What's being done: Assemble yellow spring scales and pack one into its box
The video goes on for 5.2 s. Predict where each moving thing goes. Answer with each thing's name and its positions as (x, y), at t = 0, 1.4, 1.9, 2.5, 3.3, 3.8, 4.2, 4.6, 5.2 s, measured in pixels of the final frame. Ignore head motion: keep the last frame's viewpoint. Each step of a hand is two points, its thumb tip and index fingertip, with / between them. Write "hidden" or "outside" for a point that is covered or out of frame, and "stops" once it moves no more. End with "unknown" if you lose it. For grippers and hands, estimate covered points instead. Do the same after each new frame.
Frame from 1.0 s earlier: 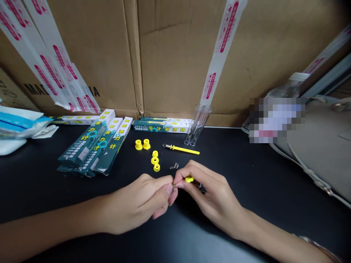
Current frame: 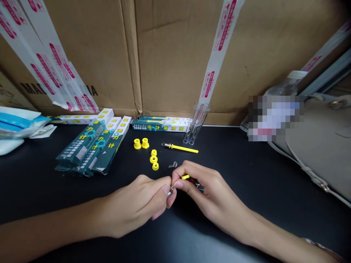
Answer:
yellow plunger rod with spring and hook: (169, 194) (157, 222) (146, 234) (148, 237) (152, 239) (153, 240) (153, 239) (151, 233) (142, 230)
flat yellow slotted connector: (185, 178) (184, 168) (179, 182) (174, 186) (174, 189) (173, 191) (171, 193) (174, 191) (179, 181)
left hand: (170, 186)/(163, 212) (171, 175)/(169, 203) (167, 183)/(162, 200) (168, 185)/(165, 201) (168, 189)/(163, 203) (168, 189)/(164, 205) (168, 191)/(164, 206) (169, 184)/(163, 204) (172, 180)/(166, 201)
right hand: (174, 178)/(175, 191) (185, 174)/(171, 161) (177, 187)/(173, 189) (177, 192)/(173, 197) (178, 193)/(185, 207) (182, 195)/(185, 211) (184, 199)/(181, 215) (176, 194)/(181, 209) (177, 183)/(172, 171)

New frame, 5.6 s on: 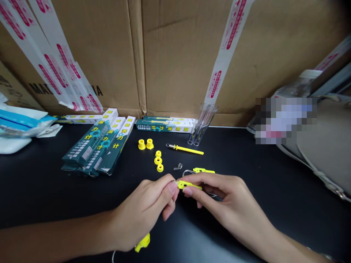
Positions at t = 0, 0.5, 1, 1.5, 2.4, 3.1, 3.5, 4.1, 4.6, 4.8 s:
yellow plunger rod with spring and hook: (145, 239) (141, 240) (151, 218) (153, 213) (162, 209) (163, 212) (162, 217) (165, 214) (180, 193) (178, 190)
flat yellow slotted connector: (189, 186) (189, 189) (190, 187) (188, 178) (197, 170) (198, 168) (197, 166) (195, 167) (205, 155) (206, 154)
left hand: (177, 181)/(168, 214) (177, 181)/(168, 214) (177, 179)/(168, 209) (177, 174)/(179, 196) (172, 161)/(166, 177) (172, 166)/(167, 178) (188, 196)/(186, 183) (186, 190)/(185, 181) (171, 172)/(165, 188) (172, 172)/(167, 191)
right hand: (184, 187)/(177, 187) (186, 192)/(178, 190) (187, 190)/(177, 181) (189, 182)/(175, 176) (190, 172)/(190, 172) (192, 170)/(192, 170) (191, 172)/(189, 164) (189, 172)/(184, 170) (198, 158)/(193, 154) (199, 158)/(194, 153)

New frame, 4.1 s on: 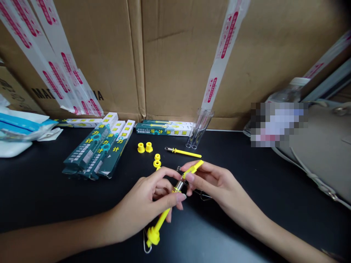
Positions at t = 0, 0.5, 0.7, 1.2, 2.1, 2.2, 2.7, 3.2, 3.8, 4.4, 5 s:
yellow plunger rod with spring and hook: (163, 216) (178, 195) (177, 192) (175, 196) (163, 208) (163, 210) (162, 214) (158, 227) (145, 215) (147, 219) (150, 225)
flat yellow slotted connector: (192, 169) (202, 158) (203, 157) (199, 161) (193, 169) (194, 172) (192, 175) (191, 190) (174, 174) (173, 169) (177, 177)
left hand: (184, 192)/(183, 184) (169, 175)/(164, 191) (170, 174)/(166, 194) (170, 173)/(168, 184) (170, 176)/(176, 187) (171, 177)/(174, 185) (174, 179)/(165, 185) (191, 197)/(186, 189) (177, 166)/(166, 181) (176, 170)/(168, 178) (179, 178)/(172, 187)
right hand: (186, 175)/(182, 173) (195, 161)/(191, 157) (196, 161)/(192, 157) (192, 164)/(187, 161) (184, 173)/(182, 169) (183, 177)/(182, 172) (182, 182)/(180, 176) (183, 193)/(181, 190) (188, 168)/(182, 164) (186, 162)/(182, 160) (182, 174)/(179, 169)

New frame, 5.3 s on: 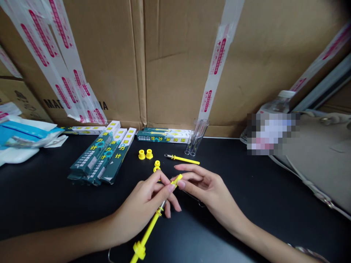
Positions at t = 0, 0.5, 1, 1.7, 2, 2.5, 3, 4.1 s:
yellow plunger rod with spring and hook: (150, 228) (153, 230) (159, 215) (164, 209) (175, 212) (175, 214) (178, 214) (177, 228)
flat yellow slotted connector: (176, 181) (176, 182) (186, 175) (190, 169) (193, 168) (190, 171) (191, 171) (187, 179)
clear plastic tube: (192, 136) (192, 136) (192, 136) (192, 136) (192, 136) (192, 136) (191, 135) (178, 139)
left hand: (177, 182)/(170, 191) (178, 183)/(167, 188) (180, 191)/(177, 185) (179, 191)/(184, 204) (173, 186)/(180, 181) (188, 150)/(186, 117) (197, 142)/(198, 136) (194, 153)/(181, 150)
right hand: (178, 182)/(175, 168) (174, 187)/(171, 181) (185, 175)/(182, 167) (191, 167)/(188, 161) (193, 166)/(190, 159) (190, 170)/(188, 162) (191, 172)/(188, 162) (186, 182)/(198, 170)

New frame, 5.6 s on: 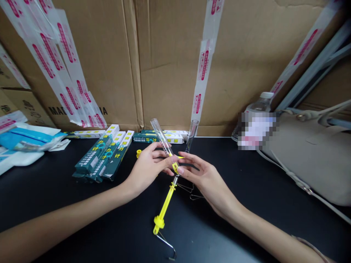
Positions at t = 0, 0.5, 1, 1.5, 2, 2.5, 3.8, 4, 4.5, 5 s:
yellow plunger rod with spring and hook: (166, 203) (168, 196) (167, 194) (178, 189) (179, 186) (173, 174) (169, 164) (167, 165) (166, 168) (165, 170)
flat yellow slotted connector: (173, 162) (173, 159) (170, 154) (165, 149) (162, 147) (157, 142) (156, 131) (155, 133) (155, 135) (147, 138)
clear plastic tube: (162, 139) (160, 138) (159, 137) (162, 141) (160, 140) (155, 137) (163, 147) (162, 149) (161, 152) (156, 154)
left hand: (181, 157)/(170, 147) (180, 154)/(168, 147) (177, 151)/(167, 142) (178, 155)/(168, 143) (176, 158)/(165, 144) (173, 152)/(161, 139) (178, 168)/(171, 154) (175, 170)/(169, 156) (173, 172)/(170, 159) (173, 174)/(162, 162)
right hand: (176, 167)/(177, 154) (179, 164)/(179, 160) (172, 181)/(180, 154) (175, 174)/(180, 155) (174, 170)/(182, 158) (172, 172)/(177, 168) (170, 183)/(179, 174) (170, 183)/(177, 176) (169, 183)/(184, 185) (168, 188)/(177, 181)

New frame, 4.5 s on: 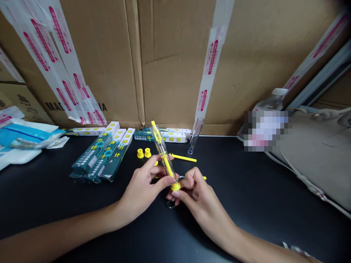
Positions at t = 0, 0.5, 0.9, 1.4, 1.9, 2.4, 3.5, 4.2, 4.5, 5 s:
yellow plunger rod with spring and hook: (169, 170) (168, 173) (167, 170) (169, 173) (169, 177) (167, 175) (160, 168) (154, 174) (147, 184) (147, 180)
flat yellow slotted connector: (157, 134) (148, 138) (146, 136) (144, 141) (142, 142) (139, 144) (136, 137) (136, 140) (140, 149) (139, 146)
clear plastic tube: (164, 154) (159, 156) (158, 154) (157, 157) (150, 152) (146, 151) (150, 157) (146, 159) (143, 162) (143, 160)
left hand: (177, 175)/(173, 160) (177, 178)/(164, 164) (176, 177)/(163, 164) (178, 180)/(168, 164) (168, 165)/(162, 157) (165, 165)/(159, 157) (168, 170)/(165, 161) (162, 178)/(166, 169) (152, 182)/(159, 169) (154, 183)/(160, 170)
right hand: (172, 188)/(189, 190) (171, 192)/(181, 185) (171, 190)/(173, 199) (175, 188)/(173, 204) (164, 193)/(165, 187) (168, 190)/(174, 185) (171, 184)/(182, 187) (169, 195)/(170, 196) (178, 181)/(177, 183) (168, 162)/(163, 161)

